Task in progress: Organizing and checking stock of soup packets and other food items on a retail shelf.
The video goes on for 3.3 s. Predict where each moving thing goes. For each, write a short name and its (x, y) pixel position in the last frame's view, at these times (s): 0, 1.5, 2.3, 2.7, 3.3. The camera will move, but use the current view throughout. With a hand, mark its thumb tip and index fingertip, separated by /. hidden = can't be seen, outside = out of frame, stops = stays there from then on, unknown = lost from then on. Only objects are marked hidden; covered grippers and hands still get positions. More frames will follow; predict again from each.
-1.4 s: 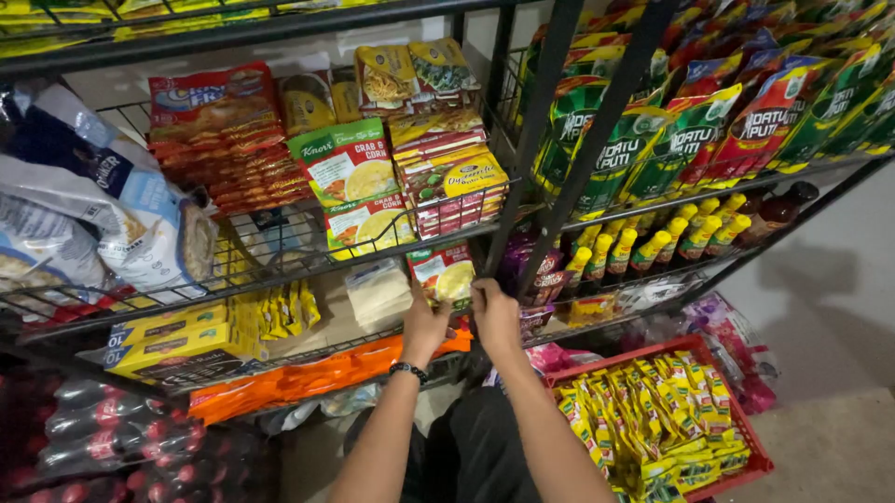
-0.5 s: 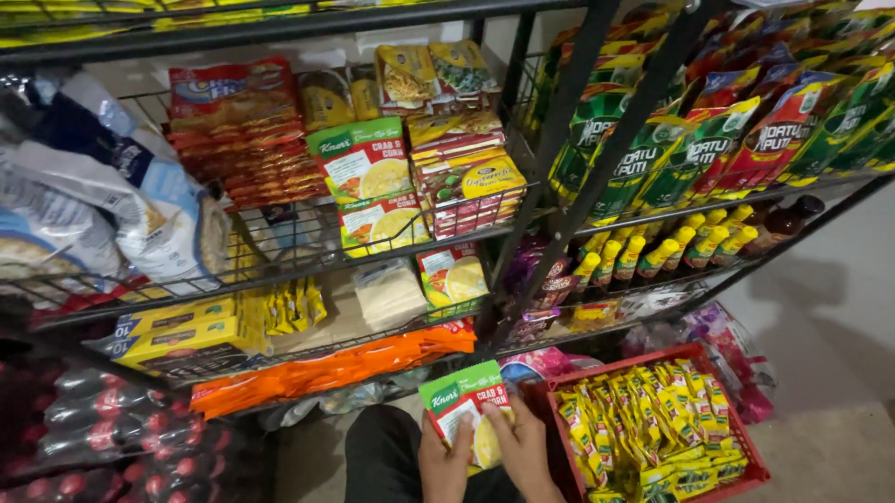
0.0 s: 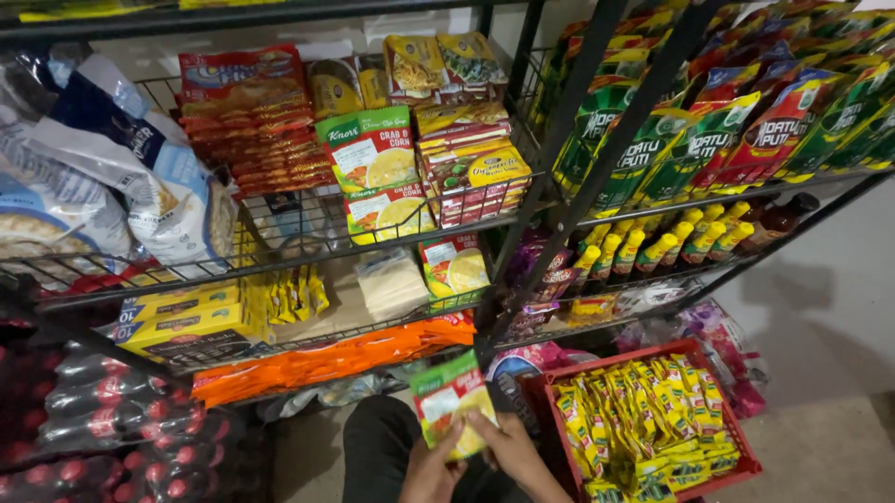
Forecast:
Knorr crab and corn soup packet: (454, 405) (353, 149) (354, 146) (364, 154) (364, 154)
left hand: (454, 423)/(452, 417) (306, 161)/(304, 158) (319, 161)/(317, 162) (316, 163)/(307, 156) (437, 298)/(429, 286)
right hand: (472, 418)/(468, 433) (392, 137)/(406, 129) (406, 123)/(405, 118) (448, 147)/(453, 134) (483, 300)/(485, 278)

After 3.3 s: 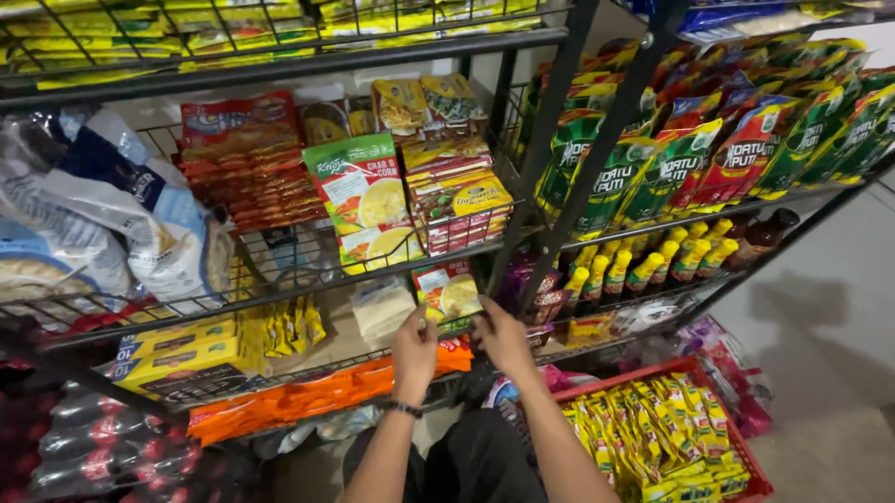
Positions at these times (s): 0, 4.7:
Knorr crab and corn soup packet: (449, 293) (435, 460)
right hand: (476, 318)/(477, 297) (466, 458)/(457, 452)

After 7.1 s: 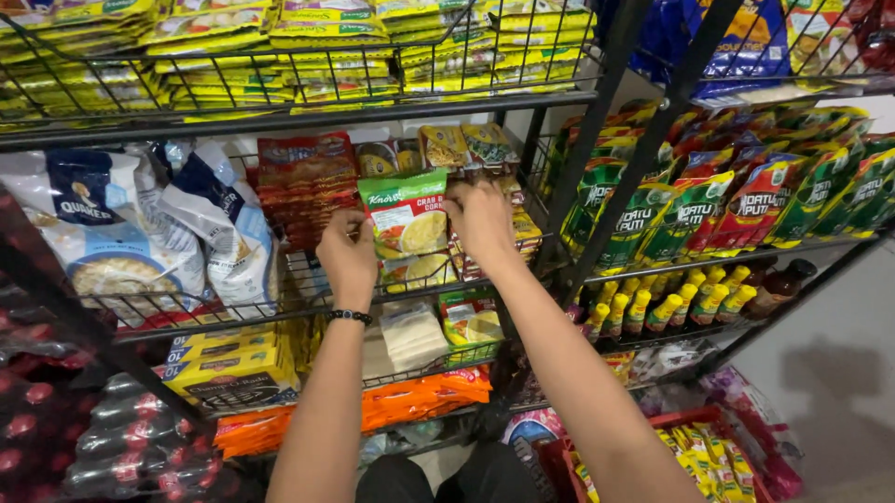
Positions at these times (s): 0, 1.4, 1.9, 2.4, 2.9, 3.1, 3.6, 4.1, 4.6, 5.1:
Knorr crab and corn soup packet: (471, 321) (471, 321) (489, 342) (481, 334) (503, 421) (501, 444) (479, 455) (436, 308) (417, 218) (418, 231)
left hand: (367, 221)/(362, 220) (432, 304)/(427, 300) (481, 355)/(469, 355) (476, 353)/(467, 350) (491, 436)/(490, 425) (490, 454)/(489, 443) (454, 450)/(458, 447) (402, 329)/(394, 313) (380, 226)/(371, 225) (380, 240)/(374, 235)
right hand: (447, 204)/(449, 196) (497, 262)/(496, 253) (509, 346)/(514, 334) (504, 340)/(512, 333) (527, 427)/(524, 414) (523, 436)/(514, 438) (500, 434)/(492, 432) (479, 308)/(480, 297) (455, 206)/(461, 197) (458, 219)/(460, 216)

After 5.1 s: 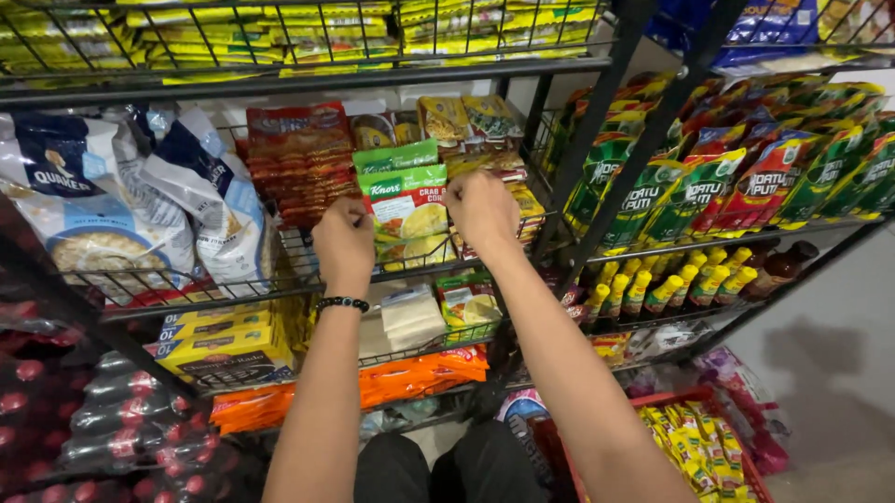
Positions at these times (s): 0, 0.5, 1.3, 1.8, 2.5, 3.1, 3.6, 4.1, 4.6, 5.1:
Knorr crab and corn soup packet: (470, 306) (470, 306) (485, 325) (482, 321) (503, 391) (450, 314) (410, 205) (411, 204) (418, 219) (420, 223)
left hand: (367, 217)/(361, 212) (371, 220)/(362, 217) (470, 331)/(457, 319) (472, 336)/(469, 348) (492, 401)/(492, 395) (408, 324)/(406, 314) (366, 215)/(359, 212) (372, 209)/(367, 207) (374, 226)/(366, 217) (381, 231)/(371, 224)
right hand: (449, 197)/(451, 193) (448, 198)/(453, 194) (504, 331)/(506, 318) (496, 325)/(507, 323) (506, 402)/(508, 382) (493, 322)/(491, 296) (453, 202)/(464, 192) (452, 202)/(459, 198) (456, 215)/(462, 210) (462, 219)/(464, 215)

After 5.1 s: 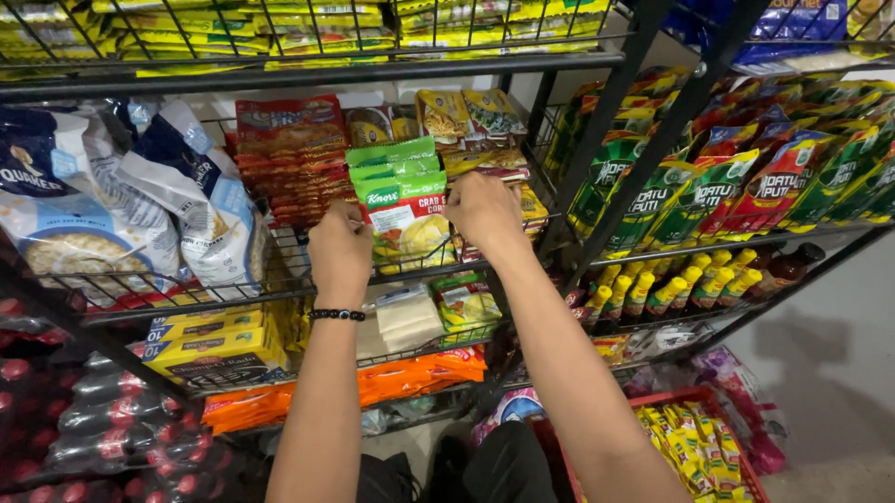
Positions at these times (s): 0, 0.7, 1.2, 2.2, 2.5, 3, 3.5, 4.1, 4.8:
Knorr crab and corn soup packet: (407, 218) (404, 219) (369, 175) (402, 216) (408, 226) stops
left hand: (367, 225)/(356, 218) (373, 229)/(356, 218) (355, 196)/(355, 182) (375, 219)/(353, 201) (374, 239)/(348, 215) (378, 233)/(365, 218) (379, 245)/(352, 219) (478, 349)/(471, 347) (464, 333)/(461, 330)
right hand: (451, 214)/(453, 210) (451, 205)/(459, 189) (432, 199)/(435, 200) (442, 204)/(448, 190) (450, 211)/(455, 200) (452, 211)/(462, 203) (445, 214)/(463, 205) (519, 342)/(519, 338) (496, 331)/(493, 330)

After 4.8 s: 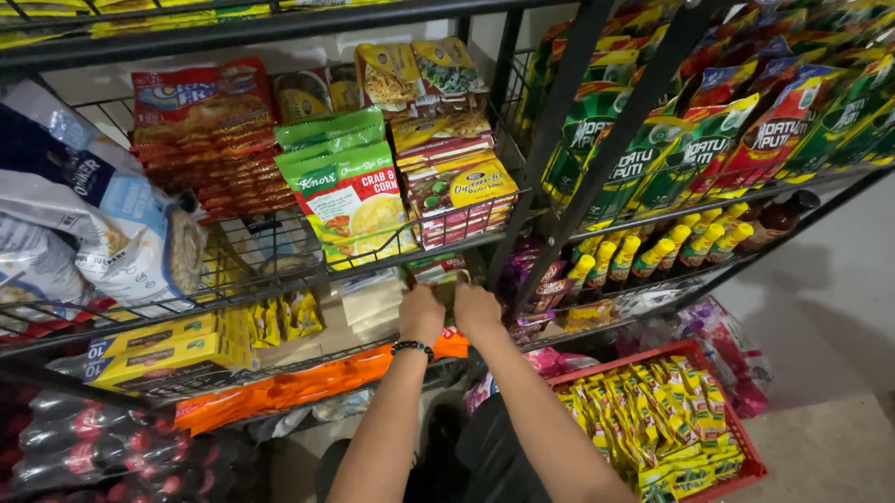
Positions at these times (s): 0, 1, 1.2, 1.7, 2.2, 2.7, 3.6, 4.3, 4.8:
Knorr crab and corn soup packet: (445, 285) (443, 361) (458, 406) (429, 419) (323, 197) (333, 184) (345, 193) (356, 200) (356, 200)
left hand: (433, 302)/(431, 299) (442, 367)/(441, 354) (450, 402)/(448, 393) (410, 409)/(406, 399) (281, 228)/(274, 202) (293, 191)/(280, 189) (323, 225)/(303, 219) (320, 223)/(293, 221) (421, 323)/(415, 318)
right hand: (465, 297)/(464, 297) (486, 361)/(493, 338) (470, 399)/(466, 387) (456, 395)/(450, 391) (379, 200)/(393, 188) (378, 171)/(394, 160) (385, 193)/(406, 179) (392, 183)/(425, 168) (483, 289)/(481, 286)

